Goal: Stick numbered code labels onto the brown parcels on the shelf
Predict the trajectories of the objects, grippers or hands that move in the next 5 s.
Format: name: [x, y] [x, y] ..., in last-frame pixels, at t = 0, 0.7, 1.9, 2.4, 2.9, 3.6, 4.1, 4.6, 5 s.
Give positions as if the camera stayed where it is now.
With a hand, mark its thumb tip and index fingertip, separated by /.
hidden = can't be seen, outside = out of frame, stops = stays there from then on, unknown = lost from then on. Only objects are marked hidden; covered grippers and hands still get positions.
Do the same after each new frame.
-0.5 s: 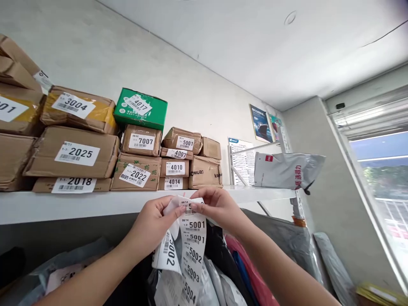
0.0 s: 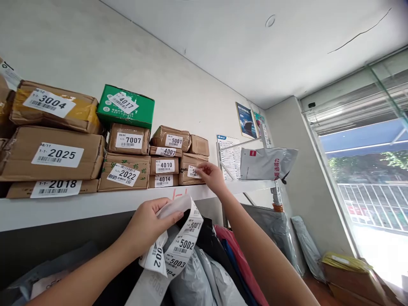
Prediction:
long strip of numbered labels: [175, 247] [198, 238] [127, 171] [135, 179] [150, 175] [167, 172] [165, 174] [165, 177] [154, 179]
small plain brown box: [199, 145] [199, 145] [199, 145] [199, 145] [198, 144] [227, 143] [220, 158] [219, 157] [226, 171]
crumpled taped brown parcel: [171, 139] [171, 139] [176, 140] [176, 140] [168, 137] [158, 132] [157, 133] [158, 133] [187, 141]
white 5001 label: [193, 225] [196, 198] [202, 146] [199, 147] [211, 145] [233, 142] hidden hidden hidden
right hand: [195, 169]/[198, 170] [190, 202]/[195, 194] [198, 149]/[201, 139] [199, 142]/[200, 138] [188, 138]/[202, 138] [221, 156]/[253, 147] [214, 181]/[212, 177] [212, 180]/[213, 176] [220, 167]/[240, 157]

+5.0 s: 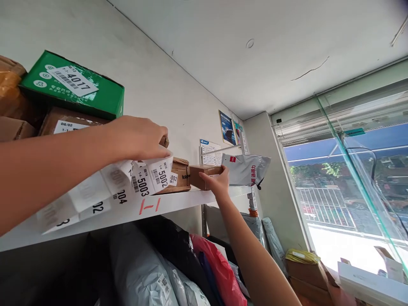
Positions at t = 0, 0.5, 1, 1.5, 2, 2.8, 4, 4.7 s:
long strip of numbered labels: [115, 187] [146, 250] [82, 239] [108, 214] [82, 237] [86, 201] [62, 242] [123, 264]
crumpled taped brown parcel: [163, 141] [141, 138] [141, 137] [160, 135] [158, 139] [152, 132] [149, 135] [149, 135]
white 5001 label: hidden [142, 140] [143, 140] [165, 140] [159, 137] [152, 133] [153, 138] [153, 138]
left hand: [168, 153]/[162, 138] [157, 188]/[144, 202] [127, 154]/[119, 162] [145, 149]/[142, 112] [138, 160]/[142, 132] [140, 126]/[131, 113] [135, 162]/[130, 140] [168, 197]/[158, 202]
right hand: [200, 172]/[220, 162] [191, 170]/[200, 164] [151, 138]/[156, 144] [172, 142]/[173, 146] [171, 167]/[171, 169] [160, 132]/[163, 136] [149, 182]/[182, 163] [168, 216]/[168, 201]

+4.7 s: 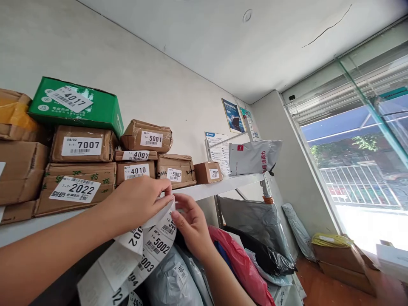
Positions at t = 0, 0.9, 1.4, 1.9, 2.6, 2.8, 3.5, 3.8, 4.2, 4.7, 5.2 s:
long strip of numbered labels: [137, 255] [163, 248] [166, 249] [154, 221] [159, 262] [157, 259] [162, 278] outside outside outside outside
left hand: [171, 194]/[163, 199] [163, 193]/[157, 201] [163, 214]/[159, 215] [139, 187]/[151, 183] [154, 207]/[156, 217] [155, 212]/[148, 228] [159, 264]/[156, 220] outside outside unknown
right hand: [173, 211]/[173, 197] [184, 205]/[180, 210] [193, 210]/[192, 206] [174, 243]/[181, 245] [178, 237]/[183, 239] [181, 235]/[185, 236] [167, 255]/[171, 254] outside [196, 280]/[199, 279] [212, 269]/[216, 269] [209, 274]/[213, 273]

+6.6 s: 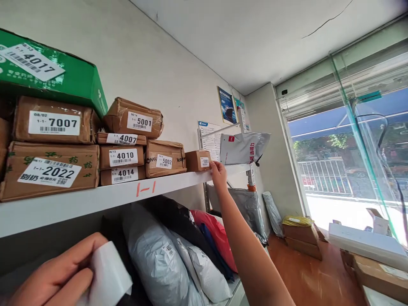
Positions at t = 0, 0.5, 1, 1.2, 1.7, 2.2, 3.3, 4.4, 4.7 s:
long strip of numbered labels: hidden [153, 235] [186, 224] [185, 221] [187, 219] [182, 225] [118, 244] [108, 239] [113, 236]
small plain brown box: [198, 161] [198, 161] [204, 158] [204, 158] [206, 157] [203, 160] stops
white 5001 label: [205, 162] [202, 162] [206, 161] [205, 162] [206, 166] [246, 186] [179, 142] [174, 130] [173, 132]
right hand: [211, 160]/[211, 163] [199, 159]/[205, 164] [202, 158]/[204, 162] [206, 160]/[206, 163] [209, 165]/[209, 167] [238, 188]/[247, 194] [157, 166]/[180, 142] [158, 171]/[177, 133] [157, 172]/[176, 135]

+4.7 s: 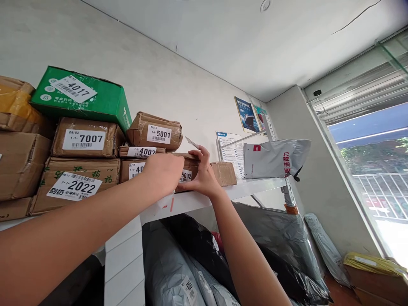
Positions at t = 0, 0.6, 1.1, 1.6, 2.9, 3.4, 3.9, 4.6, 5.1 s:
long strip of numbered labels: [125, 263] [132, 261] [123, 265] [151, 267] [146, 280] [112, 256] [74, 258] [137, 256] [62, 258]
white 5002 label: [185, 176] [185, 176] [187, 176] [189, 177] [188, 187] [178, 95] [170, 90] [156, 87] [166, 105]
white 5001 label: [193, 143] [194, 143] [218, 147] [203, 137] [203, 138] [202, 143] [200, 143] [204, 145] [231, 142]
left hand: [171, 177]/[174, 169] [176, 168]/[174, 169] [172, 165]/[177, 169] [170, 168]/[174, 172] [173, 188]/[177, 188] [155, 141]/[154, 98] [145, 137]/[155, 89] [148, 113]/[148, 90] [149, 138]/[156, 103]
right hand: [175, 187]/[195, 146] [179, 178]/[196, 147] [200, 170]/[218, 151] [194, 160]/[203, 140] [186, 162]/[202, 142] [164, 171]/[199, 146] [164, 170]/[197, 145] [166, 172]/[203, 149] [187, 172]/[229, 146]

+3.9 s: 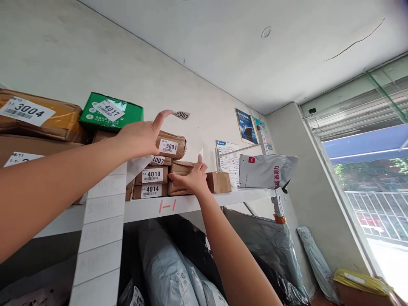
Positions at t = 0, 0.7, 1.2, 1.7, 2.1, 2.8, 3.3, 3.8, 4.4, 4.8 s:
long strip of numbered labels: [102, 238] [149, 239] [92, 238] [102, 229] [106, 222] [120, 230] [118, 228] [120, 227] [111, 228] [102, 237]
crumpled taped brown parcel: [168, 146] [164, 145] [166, 146] [165, 143] [165, 142] [173, 140] [171, 139] [169, 139] stops
brown box with black lettering: [186, 178] [186, 178] [190, 178] [202, 189] [203, 189] [190, 178] [184, 179] stops
white 5001 label: [168, 147] [169, 148] [169, 147] [160, 147] [159, 147] hidden hidden [170, 155] stops
white 5002 label: [181, 115] [173, 116] [177, 125] [167, 121] [167, 122] [179, 142] [178, 145] [173, 125] [166, 124] [140, 125]
white 5001 label: [201, 154] [204, 156] [226, 157] [252, 193] [250, 191] [216, 154] [210, 143] [203, 139] [200, 140] [199, 141]
left hand: [157, 147]/[169, 110] [164, 132]/[164, 114] [160, 149]/[168, 121] [160, 150]/[160, 119] [164, 145]/[159, 118] [162, 152]/[169, 135] [160, 152]/[167, 137] [157, 149]/[161, 122] [153, 156]/[154, 121] [139, 157]/[125, 122]
right hand: [169, 175]/[198, 155] [171, 177]/[203, 158] [189, 178]/[225, 159] [185, 211]/[239, 198] [185, 211]/[239, 197] [182, 166]/[212, 157] [189, 150]/[208, 147] [189, 142]/[201, 141] [182, 143]/[201, 142] [181, 142]/[201, 142]

